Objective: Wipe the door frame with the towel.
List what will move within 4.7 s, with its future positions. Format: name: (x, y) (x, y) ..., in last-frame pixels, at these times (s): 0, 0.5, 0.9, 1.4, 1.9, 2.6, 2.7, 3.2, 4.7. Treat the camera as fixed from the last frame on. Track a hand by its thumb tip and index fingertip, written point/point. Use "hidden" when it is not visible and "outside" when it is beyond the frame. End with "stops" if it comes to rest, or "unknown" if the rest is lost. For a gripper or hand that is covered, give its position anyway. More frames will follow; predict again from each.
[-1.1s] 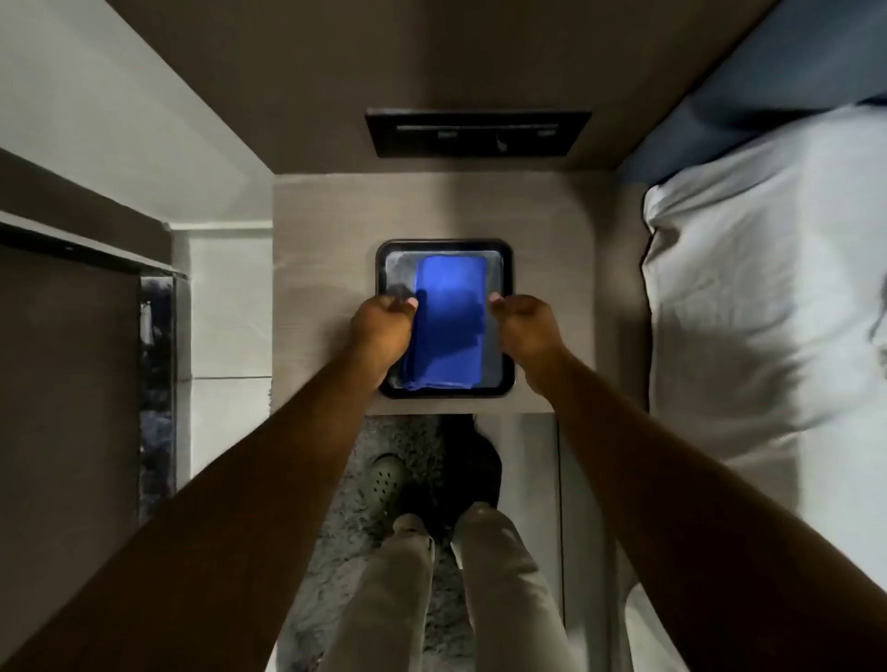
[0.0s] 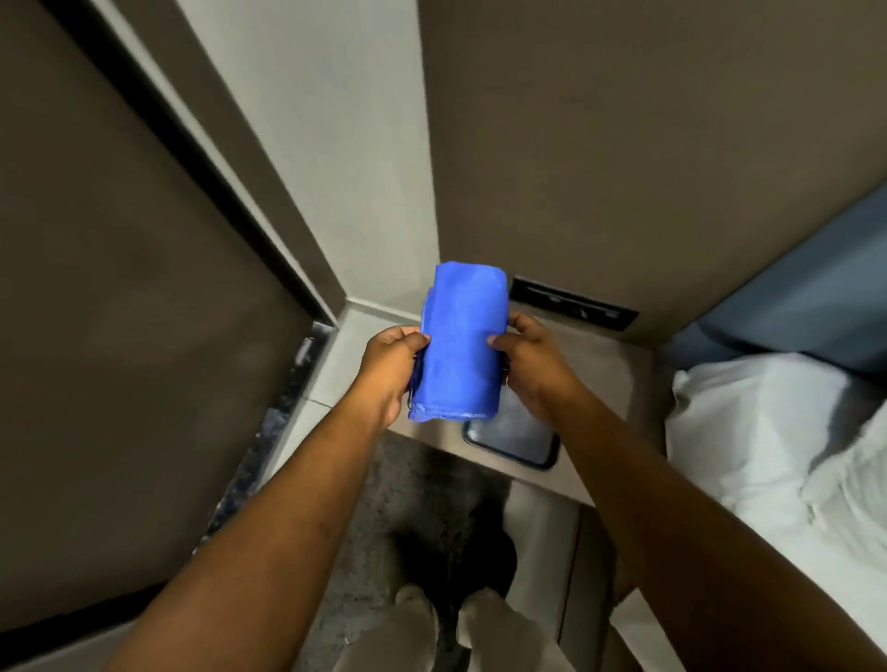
folded blue towel: (462, 341) outside hidden hidden hidden hidden hidden hidden hidden
left hand: (418, 338)/(426, 339) outside unknown
right hand: (487, 345)/(475, 322) outside unknown

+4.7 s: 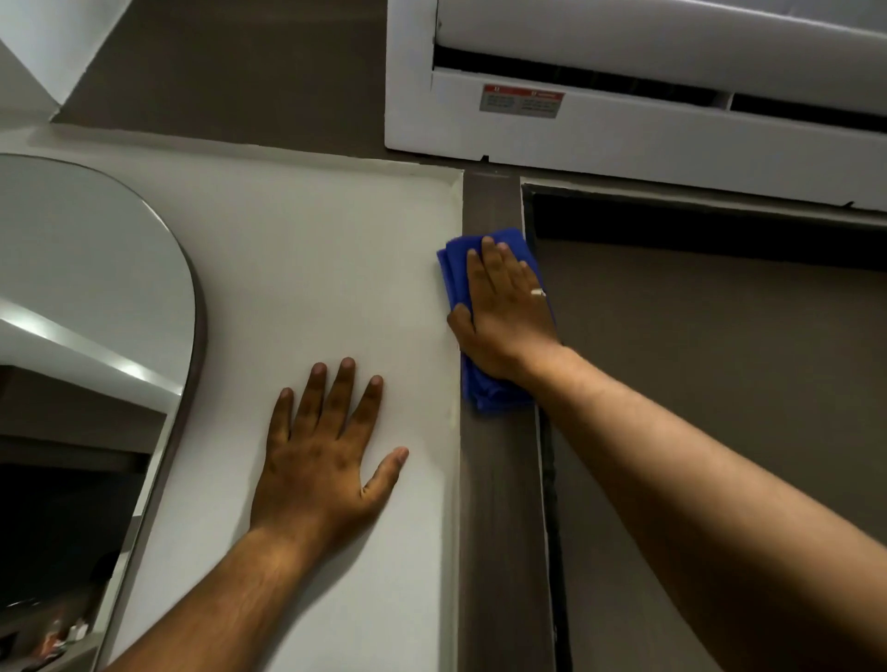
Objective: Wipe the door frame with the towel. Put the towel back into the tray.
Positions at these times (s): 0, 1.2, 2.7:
folded blue towel: (492, 320) outside hidden
left hand: (398, 450)/(370, 374) outside/(328, 624) unknown
right hand: (458, 305)/(478, 248) outside unknown

